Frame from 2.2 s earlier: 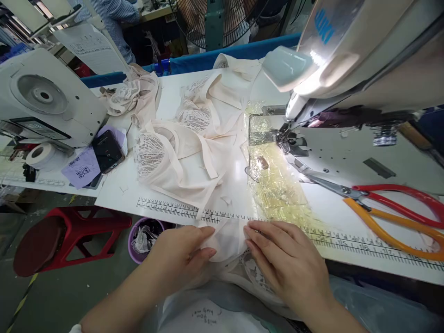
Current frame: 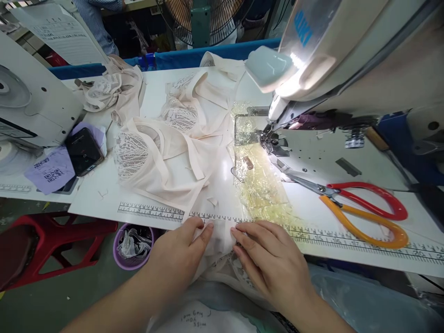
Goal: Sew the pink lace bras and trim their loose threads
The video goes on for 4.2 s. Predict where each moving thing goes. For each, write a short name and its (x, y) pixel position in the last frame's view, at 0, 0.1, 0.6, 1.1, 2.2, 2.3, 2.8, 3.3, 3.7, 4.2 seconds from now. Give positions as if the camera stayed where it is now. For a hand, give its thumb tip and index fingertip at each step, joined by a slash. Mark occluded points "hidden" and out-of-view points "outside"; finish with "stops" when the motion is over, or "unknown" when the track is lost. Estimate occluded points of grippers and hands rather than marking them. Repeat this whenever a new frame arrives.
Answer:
pale pink lace bra: (222, 254) (223, 254) (221, 253) (225, 255) (223, 265) (224, 264) (225, 264) (219, 263) stops
left hand: (195, 244)/(211, 224) (195, 243)/(212, 223) (197, 240)/(211, 221) (197, 234)/(212, 217) (204, 239)/(218, 220) (204, 240)/(218, 220) (201, 239)/(216, 220) (198, 237)/(212, 217) stops
right hand: (243, 245)/(231, 233) (254, 260)/(238, 252) (215, 259)/(204, 263) (200, 248)/(205, 271) (236, 276)/(234, 222) (237, 276)/(235, 223) (235, 272)/(236, 219) stops

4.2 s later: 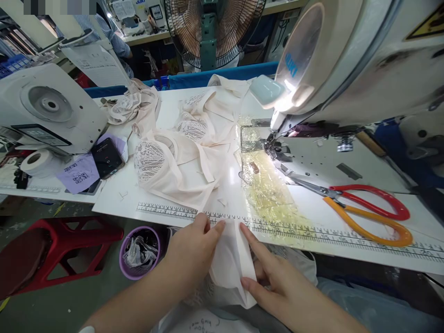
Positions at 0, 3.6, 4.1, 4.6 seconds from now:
pale pink lace bra: (230, 266) hidden (188, 245) (244, 280)

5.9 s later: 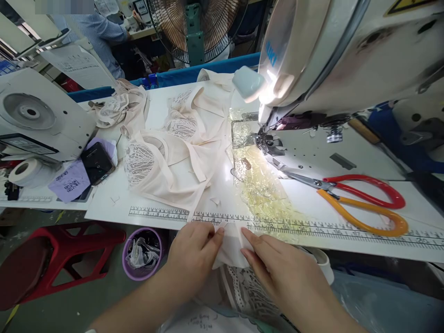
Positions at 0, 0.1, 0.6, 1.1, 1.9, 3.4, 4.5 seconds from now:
pale pink lace bra: (232, 266) (230, 267) (225, 266) stops
left hand: (216, 240)/(224, 229) (215, 239)/(221, 227) (209, 235)/(216, 225) (215, 239)/(217, 227) (208, 235)/(216, 225) (212, 246)/(220, 231) (213, 245)/(219, 230)
right hand: (247, 247)/(239, 230) (244, 246)/(237, 229) (237, 243)/(231, 227) (237, 244)/(233, 226) (237, 243)/(232, 225) (241, 245)/(235, 230) (241, 251)/(232, 234)

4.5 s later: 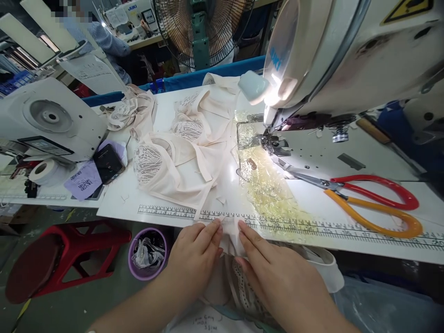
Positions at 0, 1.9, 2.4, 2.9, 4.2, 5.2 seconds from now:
pale pink lace bra: (230, 264) (270, 278) (283, 271) stops
pale pink lace bra: (175, 171) (175, 171) (179, 161) (165, 192) outside (251, 325)
pale pink lace bra: (200, 120) (200, 120) (200, 120) (200, 120) (207, 202) (189, 202)
red and orange handled scissors: (330, 186) (330, 186) (330, 186) (330, 186) (330, 186) (320, 290)
right hand: (247, 250)/(238, 234) (339, 294)/(335, 304) (245, 209)/(246, 211) (229, 188)/(230, 185) outside outside/(375, 313)

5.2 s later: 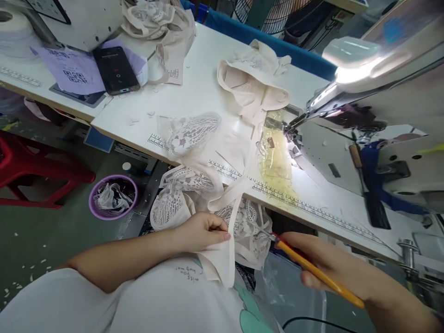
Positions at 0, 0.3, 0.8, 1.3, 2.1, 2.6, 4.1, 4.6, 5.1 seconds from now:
pale pink lace bra: (219, 254) (219, 254) (230, 256) (246, 247) (244, 241) (247, 241) (228, 236) (229, 237) (241, 247)
red and orange handled scissors: (276, 240) (259, 234) (282, 223) (281, 240) (293, 259) (308, 264) (279, 251) (279, 253) (294, 267)
left hand: (232, 237)/(225, 241) (230, 237)/(225, 242) (236, 232)/(231, 241) (240, 231)/(243, 234) (238, 223)/(241, 207) (240, 224)/(242, 203) (237, 230)/(225, 225) (235, 226)/(228, 225) (255, 238)/(237, 235)
right hand: (299, 277)/(293, 260) (278, 263)/(274, 253) (267, 253)/(270, 244) (250, 242)/(262, 246) (252, 253)/(254, 246) (265, 243)/(267, 253) (241, 243)/(245, 241) (242, 245)/(253, 245) (261, 288)/(268, 279)

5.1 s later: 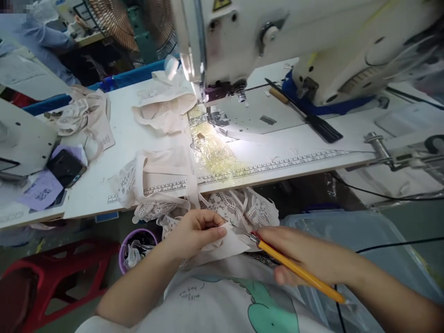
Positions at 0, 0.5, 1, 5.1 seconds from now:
pale pink lace bra: (158, 182) (158, 182) (158, 182) (204, 253)
red and orange handled scissors: (258, 240) (269, 243) (268, 237) hidden
left hand: (231, 230)/(223, 235) (236, 232)/(226, 237) (235, 230)/(226, 235) (216, 228)/(220, 227)
right hand: (263, 274)/(276, 259) (278, 278)/(295, 263) (263, 253)/(291, 259) unknown

